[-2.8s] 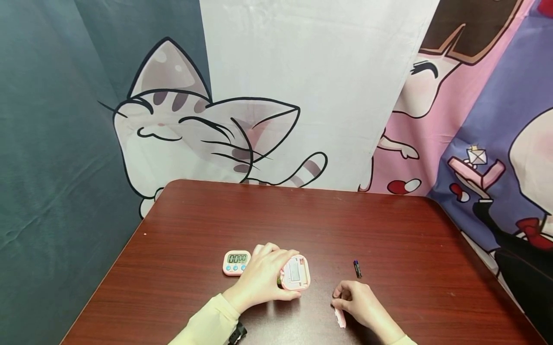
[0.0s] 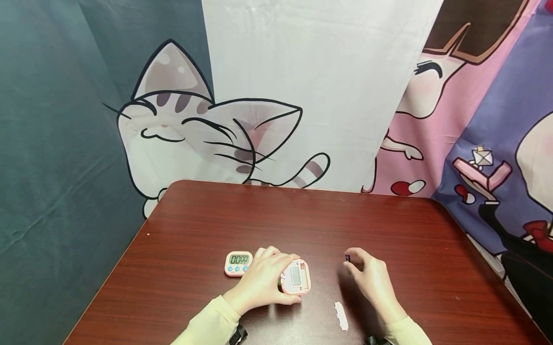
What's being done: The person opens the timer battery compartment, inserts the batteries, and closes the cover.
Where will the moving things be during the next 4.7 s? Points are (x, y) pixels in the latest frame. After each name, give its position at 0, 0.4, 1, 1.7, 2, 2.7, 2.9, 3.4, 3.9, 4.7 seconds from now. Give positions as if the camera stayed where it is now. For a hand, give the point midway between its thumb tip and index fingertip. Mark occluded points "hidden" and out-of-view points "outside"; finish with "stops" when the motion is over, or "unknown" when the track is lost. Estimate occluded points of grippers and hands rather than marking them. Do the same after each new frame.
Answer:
pink digital timer: (296, 277) (295, 278) (297, 282) (294, 282) (292, 281) (292, 281) (293, 283) (294, 287) (297, 293) (298, 292)
small black battery: (348, 260) (336, 264) (315, 276) (309, 288) (303, 288) (301, 281) (302, 281) (304, 288) (307, 294) (307, 292)
left hand: (299, 282) (300, 283) (301, 288) (299, 288) (297, 287) (297, 288) (298, 289) (298, 293) (302, 300) (301, 299)
right hand: (346, 261) (333, 261) (312, 278) (302, 292) (300, 298) (299, 298) (301, 299) (301, 287) (302, 295) (303, 297)

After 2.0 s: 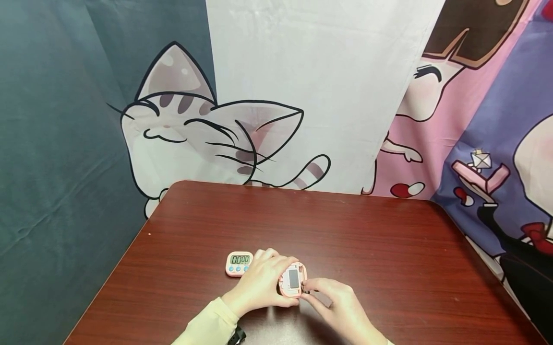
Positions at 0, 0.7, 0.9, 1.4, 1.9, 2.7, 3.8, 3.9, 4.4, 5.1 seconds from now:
pink digital timer: (293, 281) (293, 281) (294, 283) (295, 287) (298, 292) (299, 292) (295, 290) stops
left hand: (298, 286) (298, 287) (299, 289) (299, 293) (303, 300) (302, 299) (299, 296) stops
right hand: (301, 297) (300, 298) (302, 298) (301, 287) (303, 294) (304, 296) (302, 289) (304, 289) (327, 295) (339, 314)

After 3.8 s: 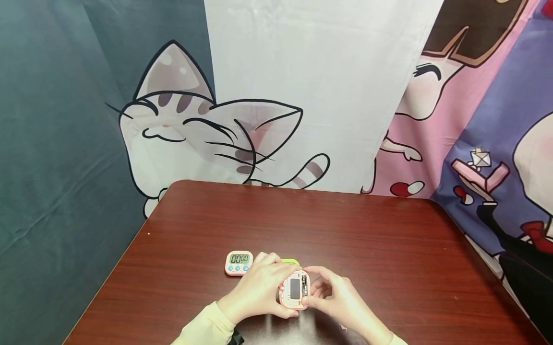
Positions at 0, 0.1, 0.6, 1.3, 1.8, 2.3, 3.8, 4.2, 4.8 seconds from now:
pink battery cover: (342, 321) (342, 321) (342, 321) (340, 314) (342, 310) (337, 306) (308, 294) stops
right hand: (302, 288) (303, 288) (326, 294) (338, 313) (340, 316) (333, 303) (306, 289) stops

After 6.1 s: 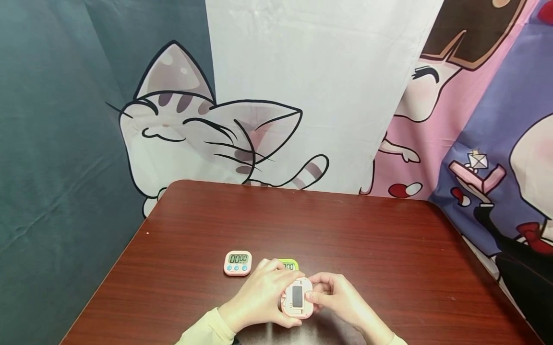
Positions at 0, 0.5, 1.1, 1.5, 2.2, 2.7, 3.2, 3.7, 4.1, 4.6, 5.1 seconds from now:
pink digital timer: (297, 298) (298, 296) (294, 280) (294, 278) (297, 278) (298, 279) (294, 281) (294, 280) (296, 278) (297, 280) (305, 287)
pink battery cover: (308, 298) (308, 295) (305, 278) (305, 276) (307, 276) hidden hidden hidden hidden hidden hidden
left hand: (302, 304) (302, 301) (299, 286) (298, 283) (300, 280) (289, 267) (289, 280) (293, 286) (297, 285) (298, 286) (301, 292)

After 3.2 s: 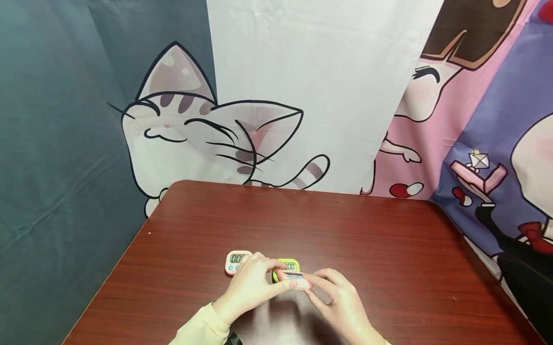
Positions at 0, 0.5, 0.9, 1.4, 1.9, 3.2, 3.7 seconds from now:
pink digital timer: (295, 280) (295, 279) (297, 278) (297, 279) (305, 286) (325, 277) (325, 275)
left hand: (290, 279) (293, 285) (297, 284) (298, 285) (301, 291) (317, 284) (316, 284)
right hand: (303, 285) (306, 286) (306, 286) (304, 288) (307, 290) (327, 279) (327, 277)

